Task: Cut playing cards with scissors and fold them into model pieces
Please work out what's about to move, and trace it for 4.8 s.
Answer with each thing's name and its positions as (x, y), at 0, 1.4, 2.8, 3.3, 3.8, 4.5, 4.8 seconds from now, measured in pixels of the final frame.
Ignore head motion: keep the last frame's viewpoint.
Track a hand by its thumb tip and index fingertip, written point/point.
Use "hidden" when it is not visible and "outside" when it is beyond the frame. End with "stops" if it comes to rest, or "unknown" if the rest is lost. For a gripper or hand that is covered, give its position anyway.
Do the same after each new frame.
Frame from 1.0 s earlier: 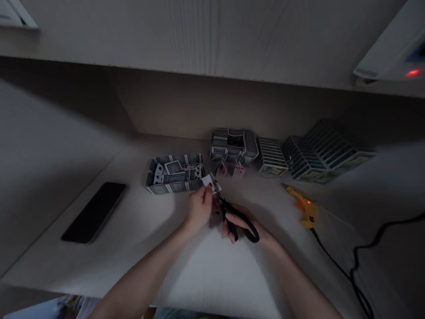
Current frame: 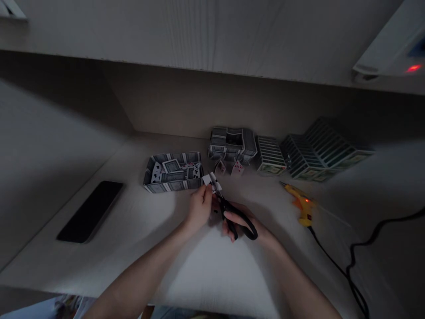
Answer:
left hand: (212, 186)/(213, 197) (209, 187)/(212, 195) (204, 183)/(207, 190) stops
right hand: (225, 214)/(218, 211) (219, 214)/(218, 215) (218, 216)/(212, 210) (218, 216)/(212, 210) (217, 216)/(212, 209) (215, 218)/(211, 209) (217, 214)/(211, 207)

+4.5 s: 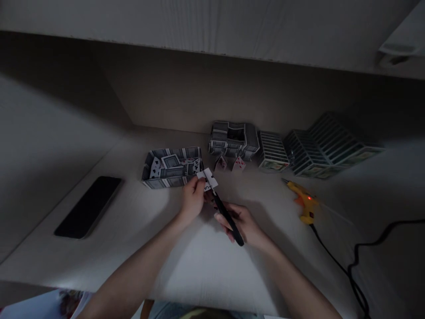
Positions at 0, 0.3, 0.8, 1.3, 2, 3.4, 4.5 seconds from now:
black-handled scissors: (222, 209) (223, 205) (230, 196) (225, 195) (234, 191) (231, 187) (231, 187)
white playing card strip: (205, 178) (205, 180) (208, 181) (205, 183) (211, 184) (220, 196) (230, 197)
left hand: (205, 180)/(208, 185) (207, 180)/(208, 187) (210, 180)/(210, 188) (211, 181)/(212, 187) (214, 183)/(216, 188) (229, 198)/(224, 198) (226, 194)/(219, 203)
right hand: (215, 216)/(211, 206) (217, 211)/(211, 204) (230, 200)/(217, 201) (227, 199)/(217, 199) (231, 199)/(226, 193) (228, 202)/(229, 208) (237, 194)/(237, 205)

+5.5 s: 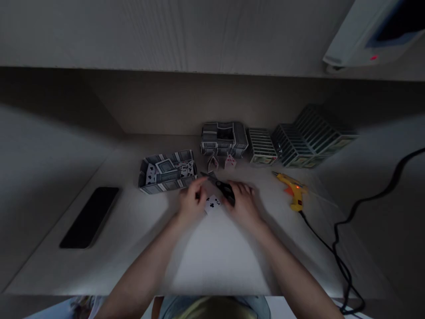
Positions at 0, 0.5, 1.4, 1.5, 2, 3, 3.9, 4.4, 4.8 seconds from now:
black-handled scissors: (224, 188) (241, 217) (241, 221) (241, 221) (241, 221) (241, 221) (235, 191) (241, 185) (241, 185)
small playing card offcut: hidden hidden (214, 182) (217, 187) (219, 197) hidden hidden hidden hidden
playing card piece with black club: (212, 204) (212, 204) (212, 204) (212, 204) (212, 204) (212, 204) (207, 201) (213, 196) (220, 193)
left hand: (203, 189)/(205, 181) (220, 194)/(221, 181) (209, 185)/(211, 179) (210, 186)/(212, 179) (226, 200)/(221, 193) unknown
right hand: (226, 198)/(228, 183) (230, 195)/(231, 185) (228, 195)/(226, 186) (225, 195)/(225, 183) (225, 195)/(223, 198) (242, 190)/(243, 202) (236, 202)/(242, 202) (225, 194)/(222, 192) (228, 189)/(223, 192)

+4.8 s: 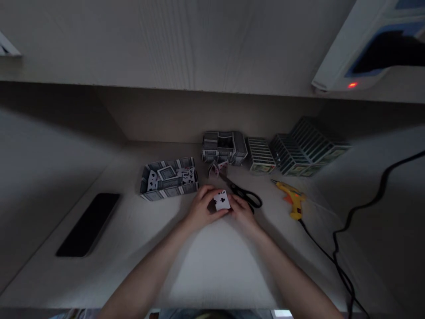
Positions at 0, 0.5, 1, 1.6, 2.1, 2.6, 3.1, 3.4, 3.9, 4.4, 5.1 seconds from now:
playing card piece with black club: (222, 200) (222, 203) (224, 203) (223, 199) (222, 206) (221, 201) (219, 194) (219, 195) (217, 192) (219, 196) (220, 194)
left hand: (226, 212)/(223, 192) (227, 215)/(226, 193) (228, 216)/(224, 192) (227, 213)/(224, 187) (228, 215)/(231, 194) (221, 211)/(227, 192) (219, 202)/(220, 188) (220, 202)/(220, 189) (217, 196)/(215, 186) (218, 196)/(216, 191) (221, 197)/(218, 191)
right hand: (228, 196)/(223, 199) (225, 199)/(218, 201) (225, 198)/(219, 201) (223, 201)/(220, 199) (222, 204)/(219, 203) (214, 207)/(217, 194) (218, 203)/(223, 195) (221, 203)/(221, 197) (221, 199)/(224, 195) stops

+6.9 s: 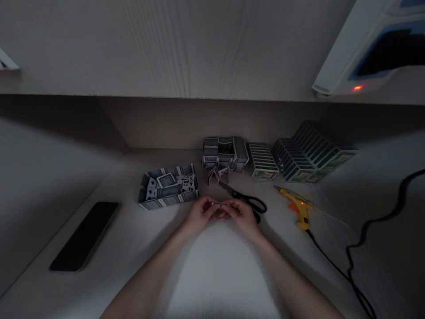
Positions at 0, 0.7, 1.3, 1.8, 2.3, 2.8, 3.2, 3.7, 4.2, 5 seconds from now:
right hand: (223, 205)/(223, 205) (224, 205)/(223, 207) (224, 205)/(223, 208) (223, 206)/(222, 209) (223, 207)/(222, 211) (221, 207)/(221, 213) (223, 207)/(224, 215) (220, 211)/(221, 220) stops

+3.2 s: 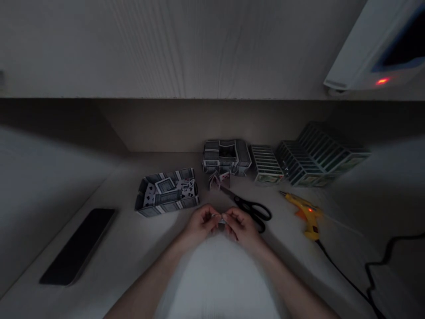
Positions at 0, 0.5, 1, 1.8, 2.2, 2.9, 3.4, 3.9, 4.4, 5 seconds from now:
left hand: (222, 216)/(217, 221) (221, 216)/(218, 220) (221, 216)/(217, 221) (223, 214)/(217, 221) (222, 215)/(224, 209) (220, 209)/(221, 218) (223, 213)/(221, 218) (223, 214)/(222, 214) (223, 217)/(224, 214) (220, 220)/(225, 220)
right hand: (224, 215)/(226, 224) (221, 220)/(223, 229) (221, 220)/(223, 230) (221, 220)/(220, 229) (226, 213)/(220, 225) (222, 217)/(223, 224) (220, 216)/(219, 227) (220, 217)/(219, 226) (220, 218)/(221, 227) (219, 219)/(219, 229)

